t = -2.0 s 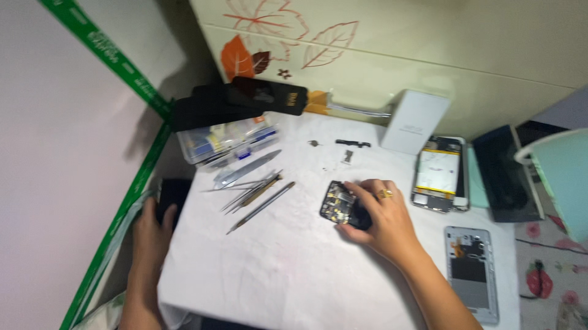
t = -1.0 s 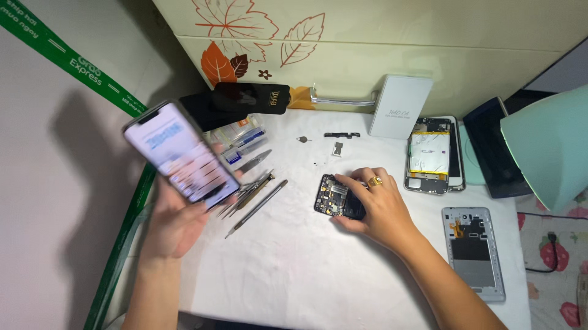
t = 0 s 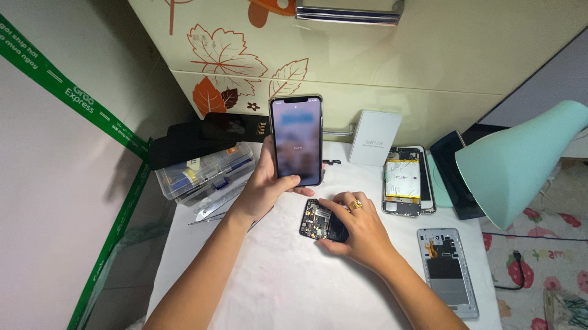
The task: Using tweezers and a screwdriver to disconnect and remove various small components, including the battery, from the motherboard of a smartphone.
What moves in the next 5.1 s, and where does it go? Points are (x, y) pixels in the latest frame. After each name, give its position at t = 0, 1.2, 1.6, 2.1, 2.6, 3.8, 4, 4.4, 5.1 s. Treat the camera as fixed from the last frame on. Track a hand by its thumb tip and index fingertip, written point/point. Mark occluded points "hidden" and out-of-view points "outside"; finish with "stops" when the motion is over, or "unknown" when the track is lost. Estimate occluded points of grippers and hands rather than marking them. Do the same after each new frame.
smartphone with lit screen: (297, 140) (291, 142) (286, 156) (287, 160) (288, 160) (289, 161) (292, 160) (294, 160) (292, 148)
left hand: (303, 176)/(291, 133) (285, 151)/(287, 136) (294, 155)/(284, 140) (298, 155)/(290, 139) (285, 153)/(283, 139) (267, 146)/(282, 139) (282, 154)/(285, 141) (291, 164)/(290, 145) (281, 159)/(289, 129)

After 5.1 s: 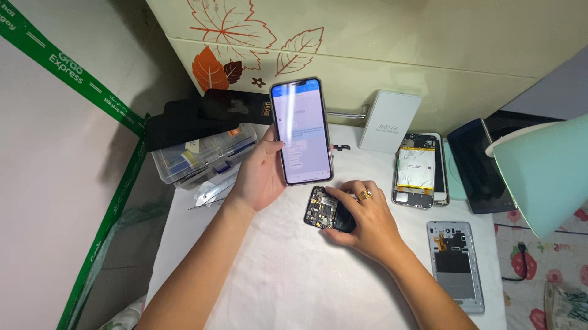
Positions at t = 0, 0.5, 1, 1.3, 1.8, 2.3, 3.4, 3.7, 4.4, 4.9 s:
smartphone with lit screen: (301, 131) (303, 126) (301, 116) (301, 118) (295, 125) (118, 219) hidden hidden hidden hidden
left hand: (288, 143)/(298, 110) (305, 181)/(300, 112) (310, 171)/(297, 111) (273, 127)/(294, 107) (262, 129)/(306, 118) (84, 259)/(121, 181) (151, 209)/(150, 211) (271, 212)/(277, 211) (262, 199)/(263, 196) (242, 211)/(240, 205)
right hand: (323, 232)/(329, 191) (322, 231)/(330, 191) (323, 231)/(328, 190) (323, 231)/(328, 190) (324, 231)/(330, 192) (326, 231)/(331, 189) (329, 231)/(332, 193) (330, 233)/(342, 187) stops

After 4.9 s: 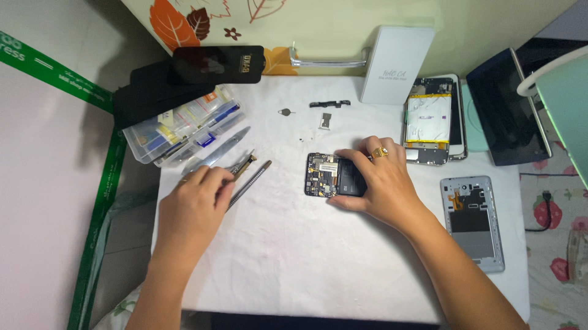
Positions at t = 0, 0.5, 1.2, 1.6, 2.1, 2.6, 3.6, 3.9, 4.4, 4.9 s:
brass-handled screwdriver: (240, 171) (247, 171) (309, 169) (311, 166) (311, 170) (308, 175) (315, 172) (310, 172) (316, 167) (319, 166)
left hand: (232, 188)/(229, 181) (235, 185)/(227, 181) (311, 183)/(298, 157) (311, 184)/(303, 161) (320, 189)/(324, 185) (316, 185)/(314, 178) (317, 185)/(319, 179) (316, 189)/(310, 179) (317, 188)/(319, 176) (320, 188)/(319, 167)

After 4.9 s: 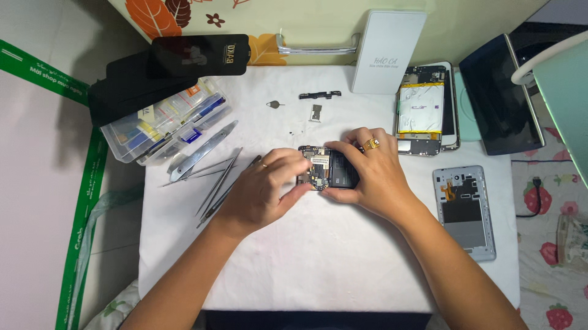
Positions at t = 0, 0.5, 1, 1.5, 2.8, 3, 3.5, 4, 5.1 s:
brass-handled screwdriver: (302, 169) (263, 131) (262, 119) (302, 178) (307, 180) (307, 179) (306, 180) (312, 182) (257, 116)
left hand: (310, 183)/(309, 162) (276, 140)/(265, 118) (273, 125)/(271, 117) (307, 188)/(302, 162) (313, 192)/(317, 182) (314, 191)/(316, 182) (314, 191)/(316, 180) (313, 192)/(318, 180) (268, 124)/(263, 112)

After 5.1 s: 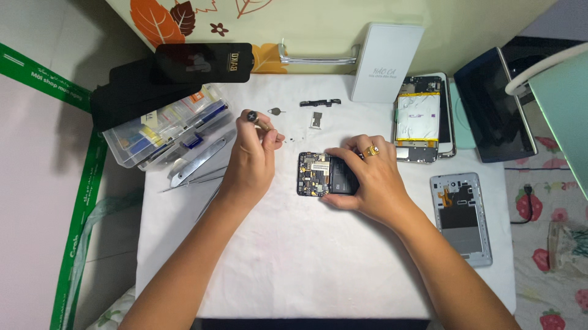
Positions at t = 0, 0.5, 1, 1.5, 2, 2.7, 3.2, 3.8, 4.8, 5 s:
brass-handled screwdriver: (260, 123) (246, 122) (246, 123) (225, 119) (210, 181) (215, 186) stops
straight steel tweezers with holes: (220, 190) (220, 190) (220, 190) (220, 190) (220, 190) (220, 190) (230, 178) (265, 152) stops
left hand: (270, 131)/(266, 120) (258, 127)/(258, 117) (259, 127)/(261, 119) (237, 133)/(236, 113) (212, 185)/(202, 173) (224, 197)/(214, 202) (227, 199)/(215, 198) (282, 161)/(269, 148) stops
right hand: (321, 200)/(330, 154) (314, 199)/(310, 183) (310, 191)/(311, 191) (315, 200)/(310, 165) (319, 199)/(323, 151) (317, 199)/(325, 146) (318, 197)/(323, 145) (314, 191)/(325, 141) stops

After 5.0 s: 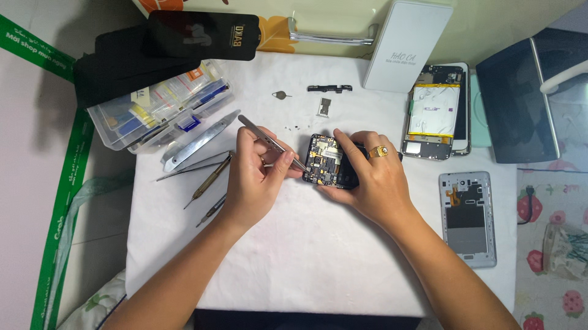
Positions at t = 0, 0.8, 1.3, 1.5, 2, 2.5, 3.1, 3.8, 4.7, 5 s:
opened black phone with exposed motherboard: (338, 162) (339, 163) (338, 160) (336, 165) (334, 173) (334, 174) (335, 174) (333, 173) (334, 173) (333, 165)
straight steel tweezers with holes: (271, 143) (272, 142) (271, 142) (246, 130) (230, 119) (242, 126) (245, 128) (241, 129) (244, 130) (247, 131)
tiny metal bracket: (309, 175) (309, 175) (309, 174) (299, 155) (280, 132) stops
left hand: (289, 152)/(274, 139) (288, 150)/(273, 139) (287, 150)/(272, 138) (263, 135)/(244, 126) (252, 118)/(231, 113) (263, 130)/(248, 120) (267, 136)/(252, 124) (264, 135)/(248, 123) (268, 133)/(255, 124) (268, 140)/(255, 127)
right hand: (321, 184)/(336, 132) (321, 186)/(338, 132) (321, 184)/(337, 131) (319, 189)/(334, 135) (320, 204)/(328, 147) (333, 203)/(341, 147) (331, 204)/(340, 148) (328, 202)/(336, 148) (332, 196)/(334, 152) (331, 188)/(337, 145)

